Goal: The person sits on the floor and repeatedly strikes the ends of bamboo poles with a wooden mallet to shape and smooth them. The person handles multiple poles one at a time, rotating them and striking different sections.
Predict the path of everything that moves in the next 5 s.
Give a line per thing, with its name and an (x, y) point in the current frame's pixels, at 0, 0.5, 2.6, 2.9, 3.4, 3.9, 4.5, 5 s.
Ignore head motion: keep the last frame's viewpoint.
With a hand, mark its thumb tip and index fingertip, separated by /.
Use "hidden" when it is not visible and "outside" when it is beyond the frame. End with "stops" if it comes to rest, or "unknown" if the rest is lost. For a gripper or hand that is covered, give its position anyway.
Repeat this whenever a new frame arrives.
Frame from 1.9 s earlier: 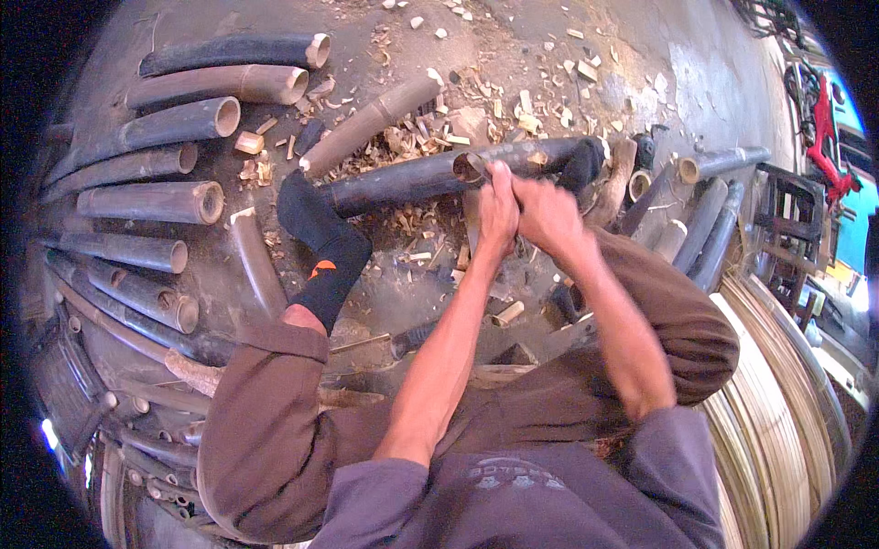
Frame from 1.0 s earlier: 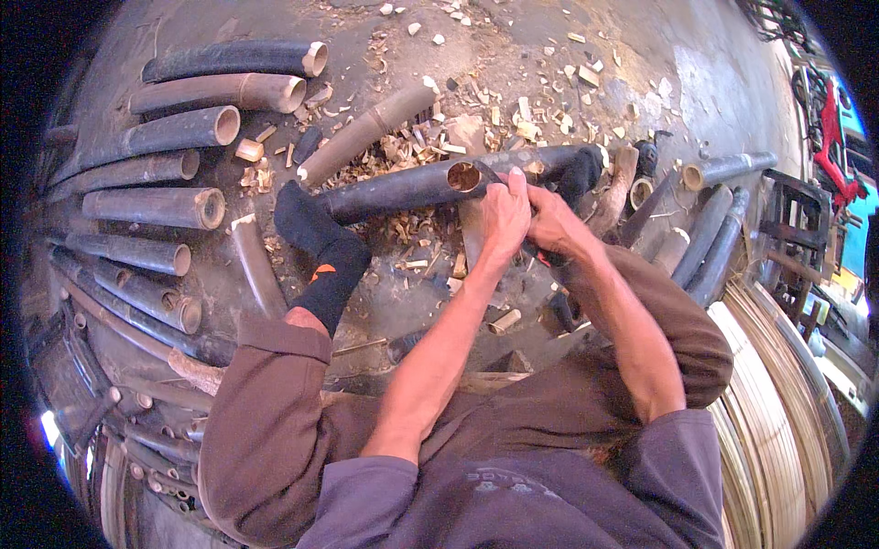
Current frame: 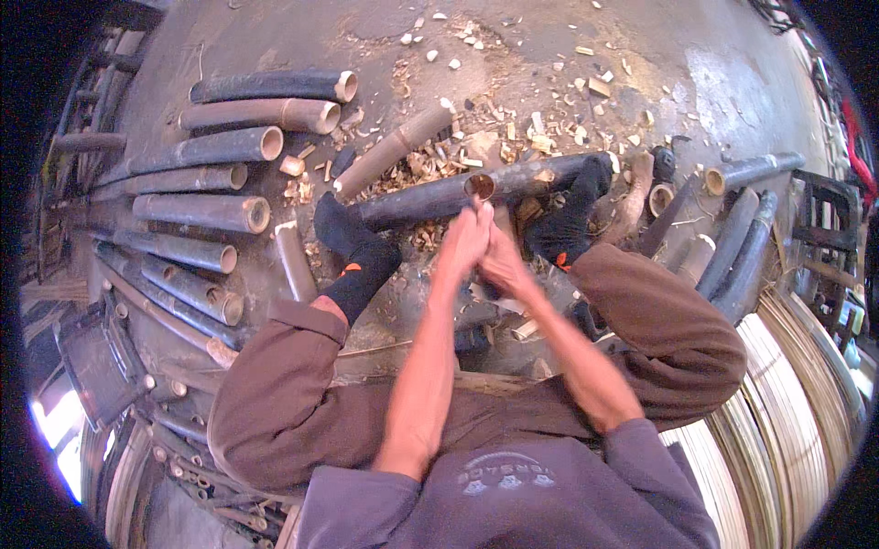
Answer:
curved carving knife with black handle: (483, 247) (452, 253) (508, 302) (522, 283) (601, 127) (439, 135) (517, 148) (479, 135)
short brown bamboo tube: (394, 148) (394, 148) (476, 146) (420, 84) (362, 120) stops
left hand: (488, 205)/(475, 220) (478, 208)/(457, 220) (498, 186)/(474, 151) (450, 126)/(412, 106) (420, 88)/(420, 89) (395, 90)/(404, 93) (541, 81)/(545, 87) (500, 70)/(513, 81)
right hand: (461, 239)/(474, 201) (434, 219)/(463, 197) (497, 286)/(519, 256) (511, 329)/(520, 267) (639, 81)/(602, 66) (417, 100)/(419, 124) (546, 99)/(527, 98) (498, 87)/(495, 83)

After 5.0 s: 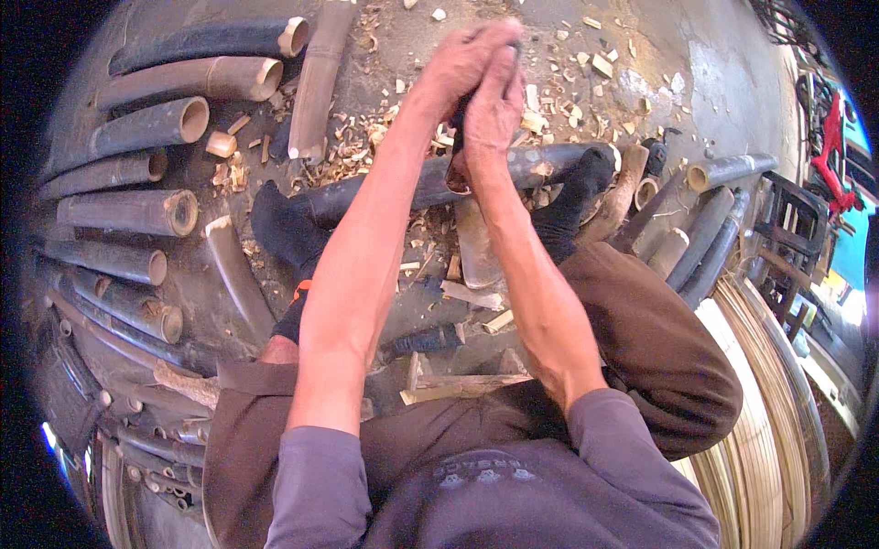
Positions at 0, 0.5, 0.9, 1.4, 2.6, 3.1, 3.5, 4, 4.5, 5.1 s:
curved carving knife with black handle: (471, 114) (379, 168) (467, 107) (381, 189) (413, 136) (435, 114) (522, 147) (384, 188) (533, 233) (461, 231)
left hand: (513, 37)/(523, 50) (312, 158)/(334, 141) (489, 28)/(489, 34) (315, 174)/(342, 151) (368, 61)/(377, 66) (406, 45)/(433, 54) (589, 101)/(583, 108) (330, 157)/(330, 157) (498, 172)/(541, 183) (489, 215)/(463, 210)
right hand: (512, 59)/(497, 49) (344, 175)/(342, 149) (485, 57)/(471, 48) (350, 185)/(346, 157) (394, 74)/(374, 92) (423, 59)/(417, 65) (576, 115)/(555, 104) (352, 140)/(347, 146) (543, 259)/(585, 205) (438, 236)/(483, 198)

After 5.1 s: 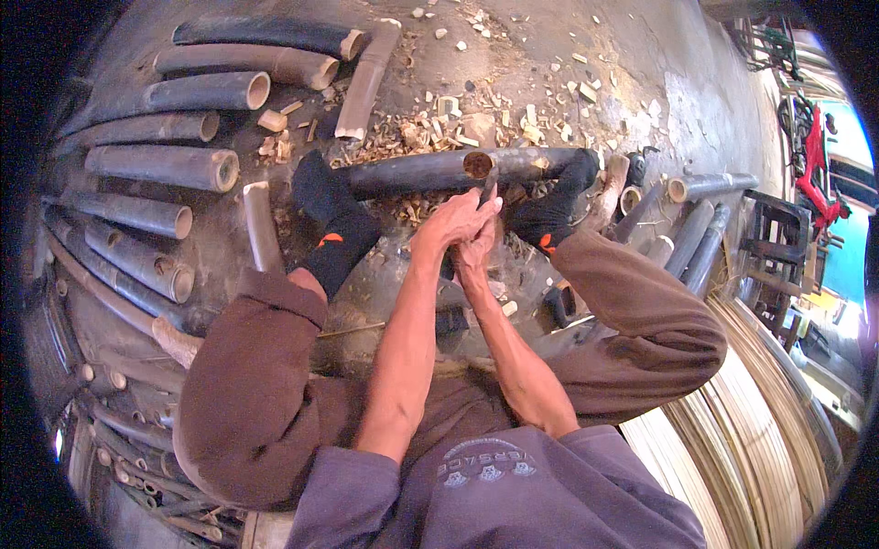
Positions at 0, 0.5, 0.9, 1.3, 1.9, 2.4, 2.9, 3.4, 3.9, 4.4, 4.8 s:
curved carving knife with black handle: (474, 220) (515, 183) (516, 227) (525, 159) (468, 217) (502, 225) (461, 169) (530, 168) (422, 190) (466, 292) (466, 292)
short brown bamboo tube: (368, 78) (368, 78) (368, 78) (368, 78) (368, 78) (368, 78) (368, 78) (368, 78) (368, 78) (379, 84) (419, 91)
left hand: (499, 203)/(475, 206) (500, 159)/(521, 185) (521, 182)/(501, 206) (502, 145)/(514, 167) (477, 189)/(448, 198) (467, 184)/(457, 205) (460, 173)/(428, 173) (500, 147)/(517, 169) (404, 131)/(383, 142) (378, 115)/(376, 123) (392, 52)/(402, 45)
right hand: (456, 219)/(493, 193) (504, 193)/(508, 175) (495, 212)/(497, 194) (515, 186)/(504, 167) (442, 193)/(440, 180) (456, 221)/(465, 177) (430, 153)/(439, 153) (505, 194)/(496, 177) (430, 164)/(460, 164) (437, 293)/(436, 246) (585, 194)/(592, 181)

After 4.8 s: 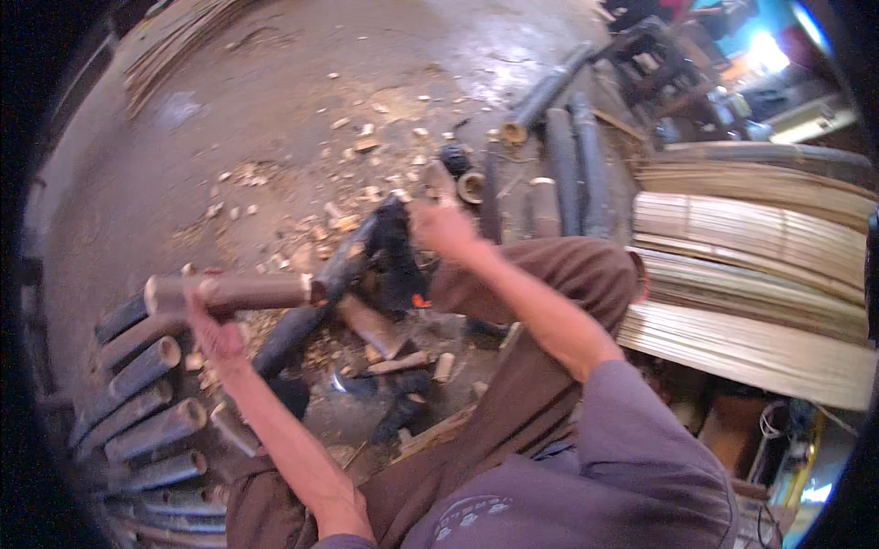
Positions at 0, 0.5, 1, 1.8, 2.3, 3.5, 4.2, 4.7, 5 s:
short brown bamboo tube: (231, 292) (256, 288) (259, 297) (283, 283) (278, 278) (268, 299) (222, 288) stops
wooden club mallet: (442, 192) (452, 200) (446, 133) (243, 270) (297, 193) (445, 201) stops
left hand: (195, 289)/(202, 269) (218, 282)/(219, 272) (254, 278)/(232, 280) (298, 261)/(264, 261) (300, 265)/(273, 260) (253, 283)/(280, 272) (258, 220)/(241, 220) (295, 294)/(294, 298) (294, 293)/(291, 295)
right hand: (417, 230)/(417, 212) (448, 229)/(469, 211) (449, 170)/(462, 160) (305, 285)/(260, 219) (359, 234)/(348, 161) (225, 260)/(225, 269) outside (407, 397)/(388, 373) (414, 396)/(405, 370)

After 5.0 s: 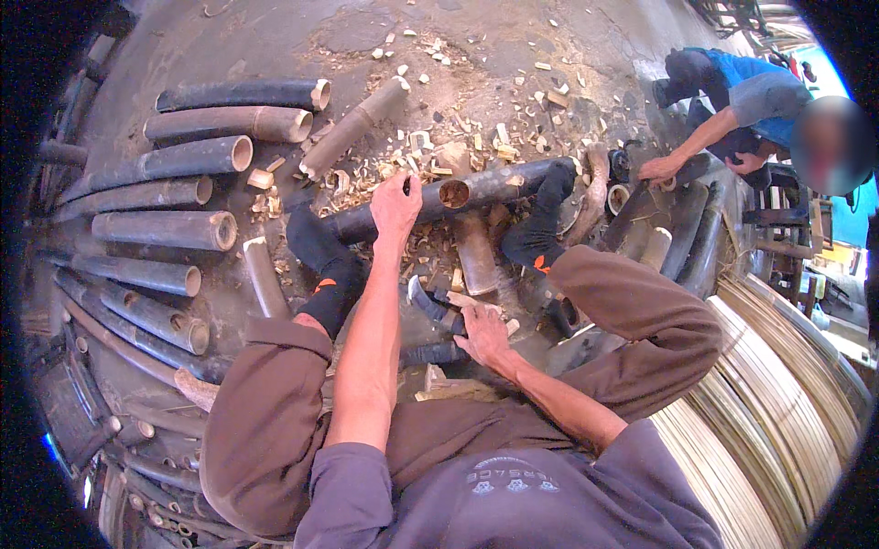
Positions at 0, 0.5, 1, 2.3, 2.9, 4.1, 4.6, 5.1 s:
curved carving knife with black handle: (448, 313) (498, 280) (538, 110) (489, 146) (440, 137) (503, 182) (411, 164) (445, 143)
left hand: (417, 178)/(408, 178) (411, 172)/(407, 175) (400, 135)/(411, 142) (517, 99)/(520, 109) (446, 82)/(452, 88) (565, 140)/(555, 148) (367, 126)/(373, 131) (433, 88)/(453, 103)
right hand: (457, 339)/(466, 311) (529, 323)/(532, 278) (594, 66)/(542, 58) (522, 116)/(503, 112) (449, 100)/(438, 101) (556, 157)/(531, 141) (384, 131)/(370, 146) (442, 100)/(435, 108)

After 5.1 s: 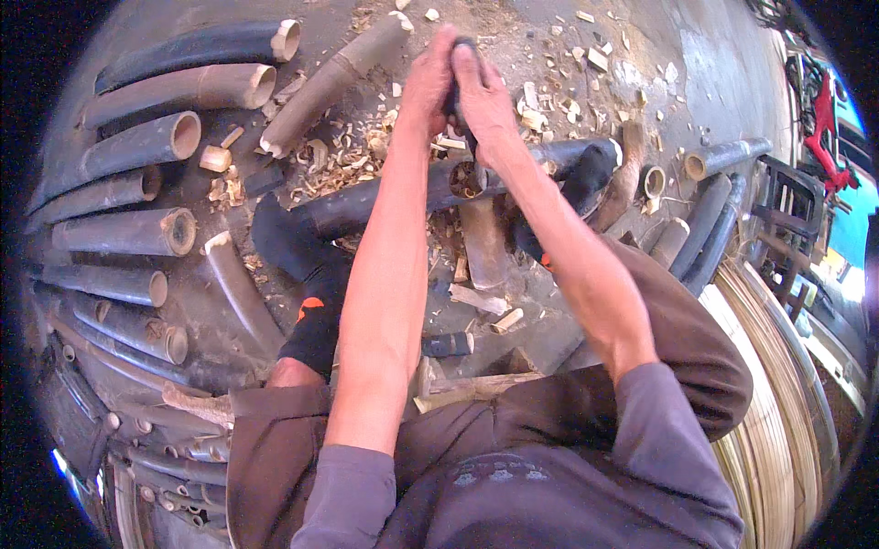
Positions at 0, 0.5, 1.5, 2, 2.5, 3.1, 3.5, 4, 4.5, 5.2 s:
curved carving knife with black handle: (466, 115) (505, 125) (436, 278) (431, 316) stops
short brown bamboo tube: (334, 81) (334, 81) (340, 65) (367, 96) (415, 142) (486, 177) (503, 197) (491, 197) (514, 196) (514, 196)
wooden club mallet: (622, 176) (622, 176) (622, 176) (622, 176) (614, 160) (798, 199) (668, 350) (664, 315) (681, 187) (667, 252)
left hand: (450, 32)/(475, 52) (545, 63)/(539, 67) (338, 111)/(305, 79) (342, 63)/(363, 54) (405, 114)/(366, 74) (510, 177)/(473, 124) (527, 188)/(495, 127) (513, 190)/(488, 140) (439, 186)/(428, 187) (520, 222)/(527, 222)
right hand: (465, 53)/(450, 58) (544, 85)/(506, 78) (419, 278)/(433, 258) (489, 228)/(493, 227) (589, 179)/(608, 183) (736, 214)/(744, 186) (626, 300)/(713, 237) (585, 305)/(677, 226) (637, 205)/(677, 185) (594, 145)/(547, 121)

